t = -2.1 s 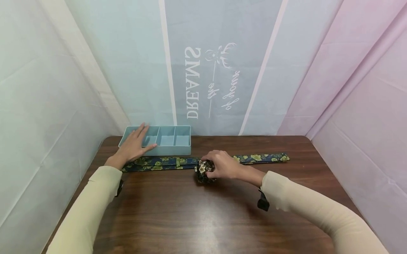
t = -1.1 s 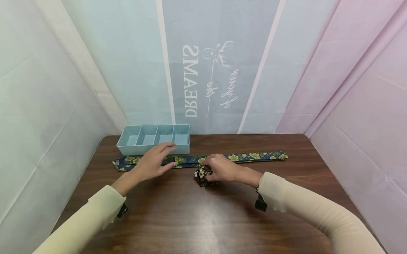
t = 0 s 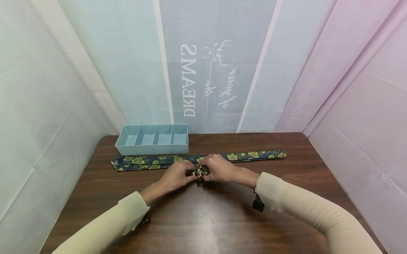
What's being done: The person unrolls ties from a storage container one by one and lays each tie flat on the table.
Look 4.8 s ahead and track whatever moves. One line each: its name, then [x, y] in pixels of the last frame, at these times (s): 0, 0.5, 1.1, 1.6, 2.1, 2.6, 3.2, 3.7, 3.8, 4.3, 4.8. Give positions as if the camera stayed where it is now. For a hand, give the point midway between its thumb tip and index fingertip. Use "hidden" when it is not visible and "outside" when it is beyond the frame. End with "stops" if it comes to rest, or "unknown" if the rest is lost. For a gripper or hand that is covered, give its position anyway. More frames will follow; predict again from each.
brown floral tie: [202, 175] [202, 175] [204, 175] [206, 174] [209, 175] [211, 175] [212, 176] stops
left hand: [199, 175] [200, 178] [200, 178] [200, 179] [205, 176] [207, 178] [209, 179] [210, 181] [210, 181] [208, 181] [206, 182]
right hand: [202, 172] [203, 172] [207, 172] [210, 171] [212, 174] [218, 176] [222, 172] [224, 173] [226, 172] [227, 174] [231, 170]

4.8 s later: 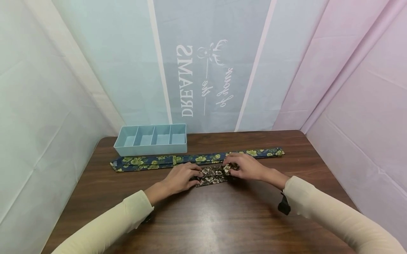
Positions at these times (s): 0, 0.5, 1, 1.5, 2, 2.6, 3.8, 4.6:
brown floral tie: [214, 174] [216, 174] [217, 173] [219, 173] [225, 173] [226, 173] [218, 174] [213, 175]
left hand: [205, 181] [207, 181] [207, 180] [216, 175] [226, 177] [226, 178] [210, 182] [203, 183]
right hand: [229, 169] [235, 169] [238, 167] [238, 168] stops

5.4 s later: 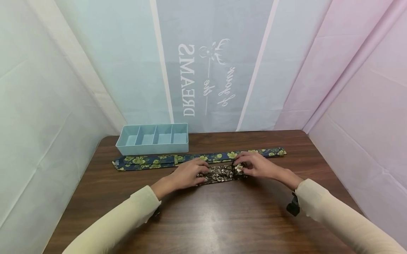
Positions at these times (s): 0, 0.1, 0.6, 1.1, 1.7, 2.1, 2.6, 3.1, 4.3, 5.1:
brown floral tie: [216, 174] [218, 174] [221, 174] [220, 174] [221, 173] [217, 173] [214, 174] [209, 174] [200, 175] [205, 174]
left hand: [212, 178] [216, 177] [228, 176] [228, 178] [224, 178] [218, 179] [213, 180] [207, 180] [194, 180] [203, 176]

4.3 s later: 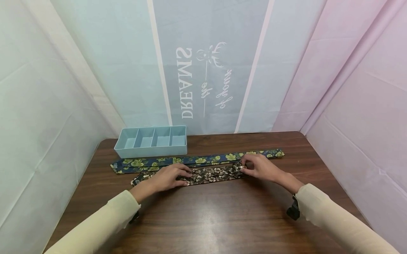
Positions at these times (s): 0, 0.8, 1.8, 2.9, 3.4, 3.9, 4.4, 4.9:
left hand: [192, 182] [201, 177] [205, 180] [199, 181] [196, 181] [193, 181] [191, 181] [197, 178]
right hand: [245, 170] [240, 166] [243, 172] [249, 172] [251, 167] [255, 168] stops

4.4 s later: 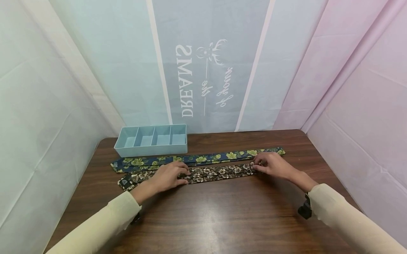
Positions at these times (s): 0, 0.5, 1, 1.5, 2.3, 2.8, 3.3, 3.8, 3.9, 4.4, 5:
brown floral tie: [195, 175] [198, 175] [206, 175] [207, 175] [206, 174] [202, 175] [199, 175] [198, 175] [198, 175] [204, 175] [206, 174]
left hand: [192, 180] [198, 177] [212, 176] [212, 178] [207, 179] [203, 179] [200, 179] [198, 180] [198, 180] [206, 178] [212, 179]
right hand: [258, 168] [258, 169] [254, 166] [254, 168] [258, 169] [262, 169] [262, 165] [267, 166] stops

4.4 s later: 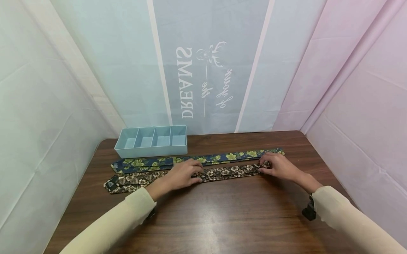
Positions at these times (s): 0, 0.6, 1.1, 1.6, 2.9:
right hand: [264, 170] [265, 169] [268, 169] [272, 168] [284, 169]

